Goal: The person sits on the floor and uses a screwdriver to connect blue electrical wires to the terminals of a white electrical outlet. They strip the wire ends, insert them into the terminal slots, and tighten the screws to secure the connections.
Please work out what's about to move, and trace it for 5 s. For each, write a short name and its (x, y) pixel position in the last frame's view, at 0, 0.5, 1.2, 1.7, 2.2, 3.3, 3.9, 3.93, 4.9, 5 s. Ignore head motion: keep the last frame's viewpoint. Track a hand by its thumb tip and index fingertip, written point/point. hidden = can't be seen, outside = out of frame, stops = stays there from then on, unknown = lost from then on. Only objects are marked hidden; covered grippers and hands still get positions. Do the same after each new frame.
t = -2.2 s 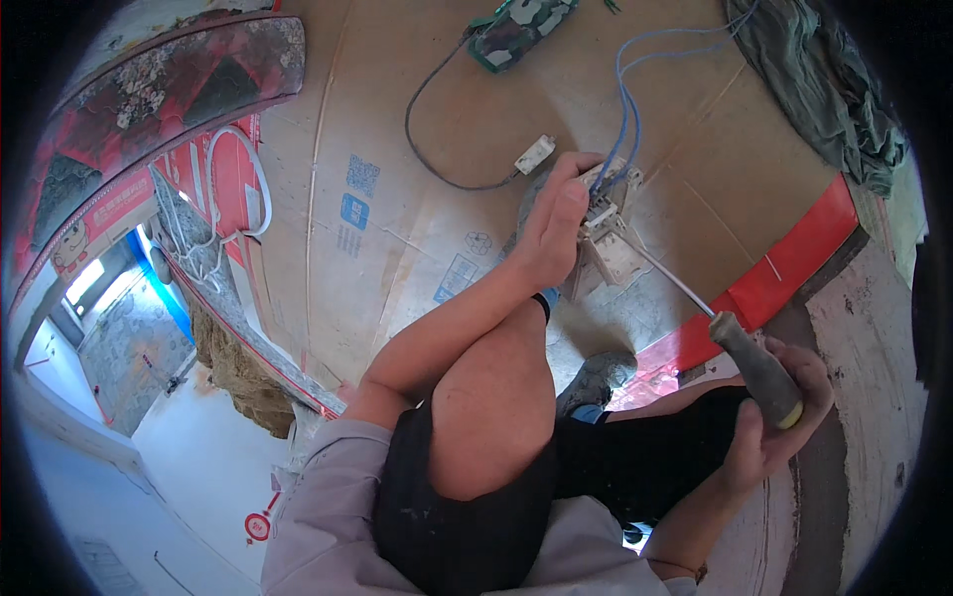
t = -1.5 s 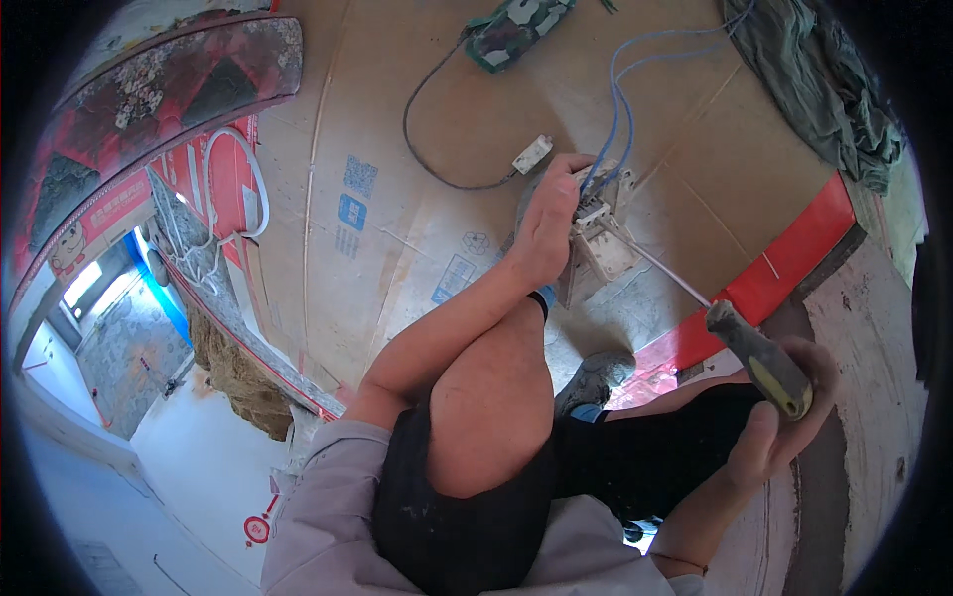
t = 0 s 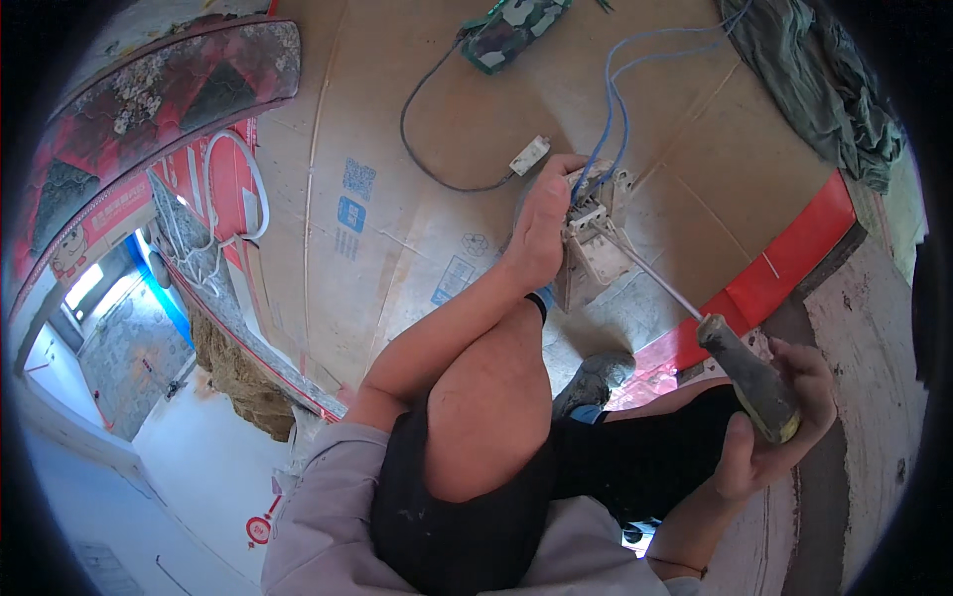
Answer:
white electrical outlet: (596, 238) (598, 240) (609, 256) (609, 275) (592, 297) (522, 198) stops
screwdriver: (712, 329) (717, 330) (783, 207) (734, 198) (681, 192) stops
blue wire: (622, 101) (624, 97) (667, 119) (701, 142) (840, 146) (761, 173) (787, 174) (786, 172) (691, 167) (697, 161)
blue wire: (609, 57) (611, 55) (649, 85) (674, 103) (682, 137) (632, 91) stops
left hand: (553, 175)/(594, 171) (560, 182)/(596, 173) (593, 220)/(635, 205) (608, 255)/(646, 233) (593, 287)/(634, 266) (671, 291)/(658, 290) (703, 289)/(678, 316) (699, 279)/(679, 312) (646, 291)/(630, 291) (656, 281)/(641, 311)
right hand: (749, 419)/(802, 366) (755, 405)/(792, 372) (788, 240)/(806, 228) (694, 224)/(677, 214) (856, 267)/(832, 255) (744, 256)/(716, 250) (776, 269)/(751, 250) (771, 265)/(750, 246) (669, 297)/(670, 279) (670, 306)/(671, 286)

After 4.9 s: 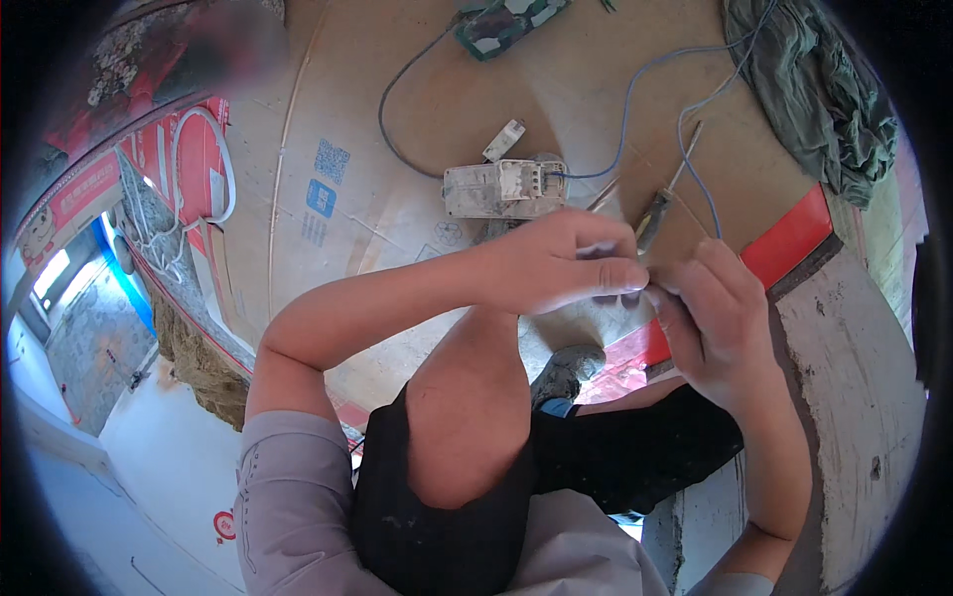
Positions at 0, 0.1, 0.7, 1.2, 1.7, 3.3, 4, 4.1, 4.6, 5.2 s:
blue wire: (692, 173) (699, 168) (691, 176) (675, 177) (686, 181) (694, 179) (683, 181) (689, 177) (686, 176) (664, 170)
left hand: (639, 291)/(620, 290) (651, 282)/(631, 310) (633, 303)/(620, 294) (624, 310)/(612, 287) (621, 334)/(608, 327) (624, 342)/(600, 344) (614, 300)/(613, 284) (612, 296)/(613, 288) (625, 284)/(612, 278) (587, 306)/(597, 261)
right hand: (661, 298)/(665, 281) (661, 307)/(666, 288) (661, 313)/(663, 295) (651, 322)/(648, 301) (648, 336)/(648, 315) (653, 343)/(651, 316) (643, 324)/(648, 304) (647, 313)/(652, 300) (643, 319)/(651, 297) (646, 295)/(643, 284)

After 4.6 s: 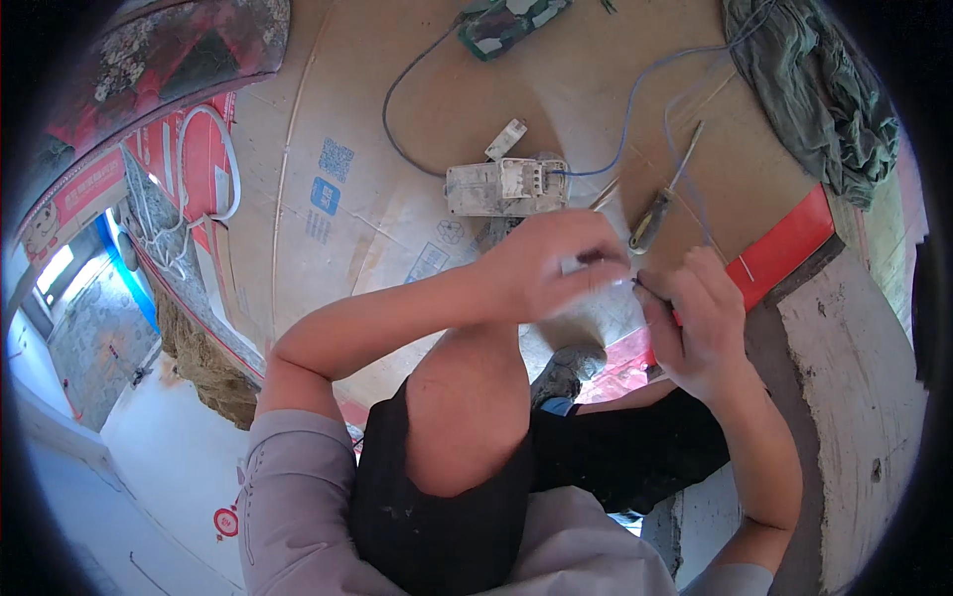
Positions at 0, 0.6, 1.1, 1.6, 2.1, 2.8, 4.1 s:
white electrical outlet: (506, 188) (506, 188) (506, 188) (526, 185) (573, 227) (585, 235) (554, 256)
blue wire: (683, 173) (663, 167) (645, 135) (642, 137) (672, 150) (683, 162) (655, 157)
blue wire: (631, 92) (631, 92) (631, 92) (631, 92) (694, 107) (704, 121) (684, 112)
left hand: (623, 280)/(610, 274) (586, 302)/(596, 257) (529, 235)/(518, 143) (518, 220)/(514, 145) (550, 262)/(539, 179) (552, 269)/(552, 195) (580, 258)/(587, 242)
right hand: (641, 315)/(649, 293) (644, 292)/(641, 280) (669, 250)/(673, 228) (675, 233)/(671, 221) (663, 264)/(664, 249) (655, 270)/(650, 253) (633, 267)/(626, 259)

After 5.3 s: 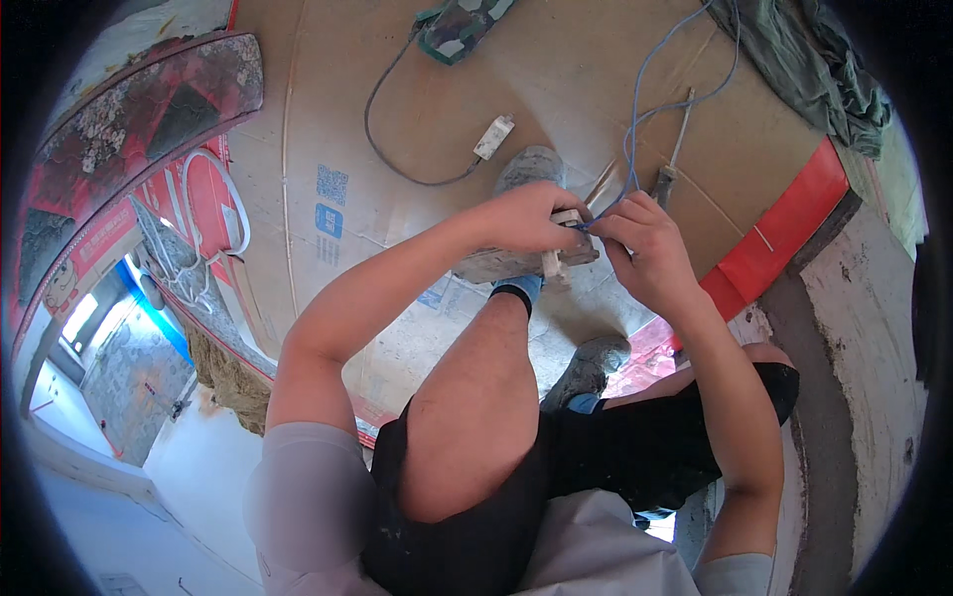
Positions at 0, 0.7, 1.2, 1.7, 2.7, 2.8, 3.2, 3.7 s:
white electrical outlet: (533, 256) (520, 243) (535, 221) stops
screwdriver: (669, 170) (669, 170) (696, 206) (665, 328) (640, 301) (641, 300) (640, 290) (633, 273)
blue wire: (640, 119) (626, 98) (624, 89) (631, 91) (629, 82) (629, 83) (627, 82) (620, 81)
blue wire: (637, 86) (605, 69) (583, 56) (593, 55) (593, 61) (593, 62) (591, 63) (583, 62)
left hand: (579, 249)/(584, 228) (564, 206)/(571, 198) (569, 171)/(577, 164) (570, 174)/(578, 168) (572, 175)/(581, 170) (572, 175)/(579, 169) (567, 173)/(574, 166) (556, 166)/(561, 159)
right hand: (610, 244)/(600, 232) (666, 169)/(685, 146) (689, 214)/(698, 186) (665, 383)/(690, 330) (659, 366)/(675, 321) (659, 367)/(677, 321) (674, 364)/(694, 319) (644, 352)/(697, 311)

